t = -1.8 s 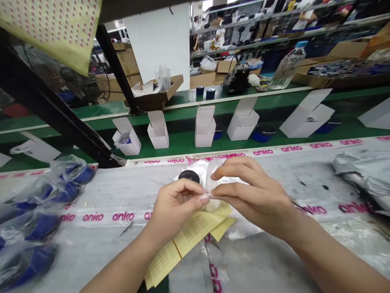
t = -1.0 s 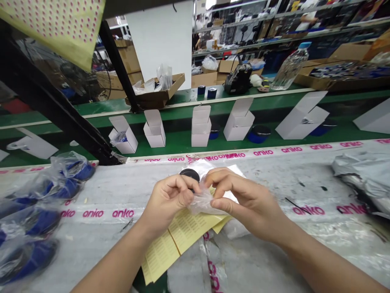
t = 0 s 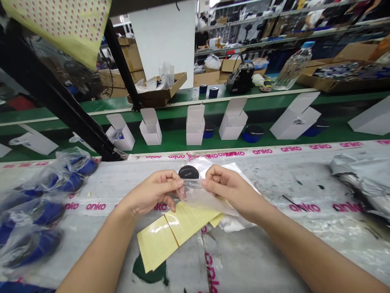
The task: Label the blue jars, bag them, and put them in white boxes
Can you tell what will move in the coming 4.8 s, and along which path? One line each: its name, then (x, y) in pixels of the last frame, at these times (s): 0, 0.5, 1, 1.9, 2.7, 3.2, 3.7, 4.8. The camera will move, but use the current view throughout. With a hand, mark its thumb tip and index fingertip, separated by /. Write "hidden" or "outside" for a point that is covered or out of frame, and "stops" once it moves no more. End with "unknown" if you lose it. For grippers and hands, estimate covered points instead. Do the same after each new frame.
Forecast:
blue jar with black lid: (188, 174) (188, 174) (180, 175) (143, 159) (128, 133) (117, 131) stops
clear plastic bag: (198, 198) (191, 180) (180, 175) (141, 158) (127, 133) (116, 131) stops
bagged blue jar: (34, 247) (34, 247) (34, 247) (34, 247) (34, 247) (24, 254) (98, 153) (159, 130)
left hand: (188, 181)/(180, 189) (178, 164)/(176, 171) (184, 188)/(180, 157) (141, 153)/(144, 149) (154, 162)/(157, 159) (158, 160)/(159, 160) (156, 156)/(157, 157) (157, 163)/(159, 162)
right hand: (199, 180)/(210, 185) (196, 165)/(199, 172) (186, 182)/(180, 161) (150, 172)/(142, 157) (130, 135)/(134, 132) (42, 225)/(22, 234) (103, 163)/(87, 151) (176, 117)/(173, 112)

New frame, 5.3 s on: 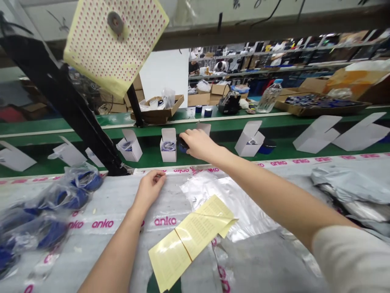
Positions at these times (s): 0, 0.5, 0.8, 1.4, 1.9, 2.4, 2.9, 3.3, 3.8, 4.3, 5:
blue jar with black lid: (184, 145) (208, 190) (210, 191) (196, 190) (197, 191) (197, 191) (197, 191) (197, 191) (197, 191) (199, 193) (200, 193)
left hand: (165, 177)/(166, 175) (209, 204)/(203, 174) (211, 205)/(202, 172) (205, 200)/(192, 170) (204, 229)/(210, 220) (206, 225)/(205, 222) (202, 224)/(203, 225) (201, 225)/(202, 224) (195, 206)/(192, 200) (206, 202)/(196, 179) (200, 200)/(200, 180)
right hand: (190, 152)/(181, 142) (213, 199)/(204, 178) (214, 197)/(208, 180) (220, 210)/(221, 203) (218, 220)/(210, 225) (210, 217)/(206, 220) (213, 222)/(208, 227) (208, 216)/(209, 224) (217, 192)/(219, 193) (210, 196)/(208, 196) (209, 197)/(205, 205)

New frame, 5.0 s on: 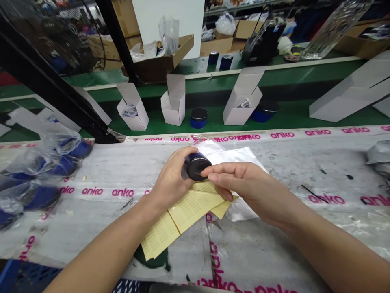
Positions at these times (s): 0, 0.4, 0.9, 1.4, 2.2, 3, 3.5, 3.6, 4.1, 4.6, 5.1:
blue jar with black lid: (197, 167) (198, 167) (197, 167) (201, 167) (191, 158) (191, 158) (191, 158) (191, 158) (191, 158) (175, 155) (154, 149)
clear plastic bag: hidden hidden hidden hidden (242, 155) (207, 182) (204, 202) (203, 194) (190, 162) (170, 151) (145, 148)
left hand: (197, 174)/(198, 152) (198, 174)/(199, 153) (196, 175)/(200, 153) (198, 172)/(203, 156) (208, 174)/(209, 146) (202, 179)/(181, 187) (205, 178)/(193, 183) (199, 168)/(188, 176) (174, 152)/(177, 156) (179, 166)/(172, 136) (163, 148)/(153, 134)
right hand: (207, 174)/(201, 181) (208, 172)/(202, 177) (209, 174)/(202, 177) (206, 165)/(220, 166) (237, 164)/(239, 174) (216, 178)/(213, 183) (219, 162)/(227, 178) (208, 165)/(217, 175) (205, 154)/(203, 159) (176, 149)/(177, 143) (165, 138)/(163, 143)

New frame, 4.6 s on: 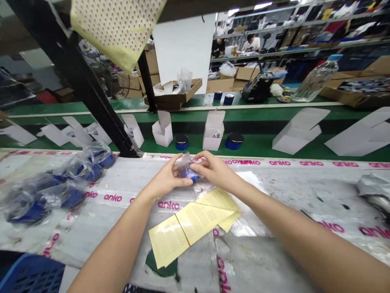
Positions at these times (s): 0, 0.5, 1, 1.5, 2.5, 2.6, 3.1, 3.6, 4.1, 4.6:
blue jar with black lid: (190, 171) (172, 165) (161, 153) (145, 126) (139, 129) stops
clear plastic bag: (188, 167) (170, 163) (156, 153) (142, 125) (140, 128) stops
blue jar with black lid: (182, 142) (182, 142) (182, 142) (182, 142) (182, 142) (169, 144) (176, 167) (186, 173) stops
blue jar with black lid: (234, 141) (234, 141) (234, 141) (234, 141) (234, 141) (234, 141) (234, 141) (229, 146) (257, 180) (256, 180)
bagged blue jar: (101, 156) (101, 156) (101, 156) (101, 156) (101, 156) (101, 156) (101, 156) (101, 156) (105, 159) (103, 166)
left hand: (192, 181)/(186, 155) (179, 165)/(170, 153) (139, 147)/(140, 147) (162, 157)/(164, 152) (170, 162)/(170, 162) (169, 161)/(168, 161) (183, 172)/(175, 149) (156, 153)/(153, 146) (107, 166)/(113, 153) (102, 174)/(115, 157)
right hand: (190, 167)/(190, 162) (180, 157)/(178, 161) (161, 160)/(157, 151) (150, 130)/(149, 124) (162, 131)/(164, 125) (163, 141)/(164, 135) (191, 166)/(183, 151) (223, 146)/(223, 135) (248, 182)/(242, 161) (251, 183)/(242, 167)

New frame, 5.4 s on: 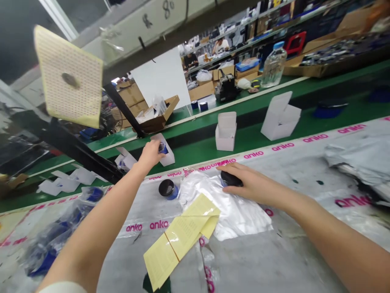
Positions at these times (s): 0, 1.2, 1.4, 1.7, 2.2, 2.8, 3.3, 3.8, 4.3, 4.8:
blue jar with black lid: (168, 190) (168, 190) (168, 190) (168, 190) (168, 190) (170, 195) (172, 198) (172, 198) (172, 197) (170, 194)
bagged blue jar: (161, 148) (151, 159) stops
yellow label sheets: (181, 238) (178, 243) (177, 244) (177, 244) (177, 242) (173, 241) stops
left hand: (163, 153)/(162, 141) (190, 227)/(189, 210) (188, 227)/(186, 215) (188, 227)/(185, 220) (187, 231)/(187, 222) (175, 202)/(166, 180) (176, 203)/(170, 189) (176, 203)/(170, 188) (174, 208)/(171, 188) (171, 193)/(171, 184)
right hand: (224, 187)/(216, 169) (190, 219)/(187, 223) (190, 222)/(187, 225) (193, 225)/(185, 229) (190, 216)/(192, 220) (169, 204)/(172, 201) (165, 205)/(168, 204) (168, 204)/(170, 202) (170, 204)/(171, 200) (183, 202)/(184, 199)

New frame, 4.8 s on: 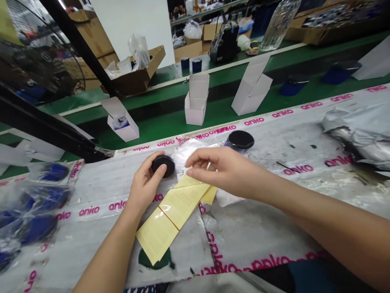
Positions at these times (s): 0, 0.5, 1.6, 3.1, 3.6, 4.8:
blue jar with black lid: (239, 142) (239, 142) (239, 142) (194, 179) (199, 189) (186, 183)
yellow label sheets: (174, 213) (176, 210) (172, 216) (170, 226) stops
left hand: (165, 165)/(164, 154) (172, 173)/(172, 153) (186, 198)/(182, 187) (206, 208)/(184, 161) (200, 209)/(182, 158) (195, 192)/(186, 170)
right hand: (186, 173)/(185, 170) (196, 187)/(188, 190) (194, 195)/(192, 204) (200, 192)/(192, 156) (206, 189)/(184, 168) (205, 213)/(186, 195)

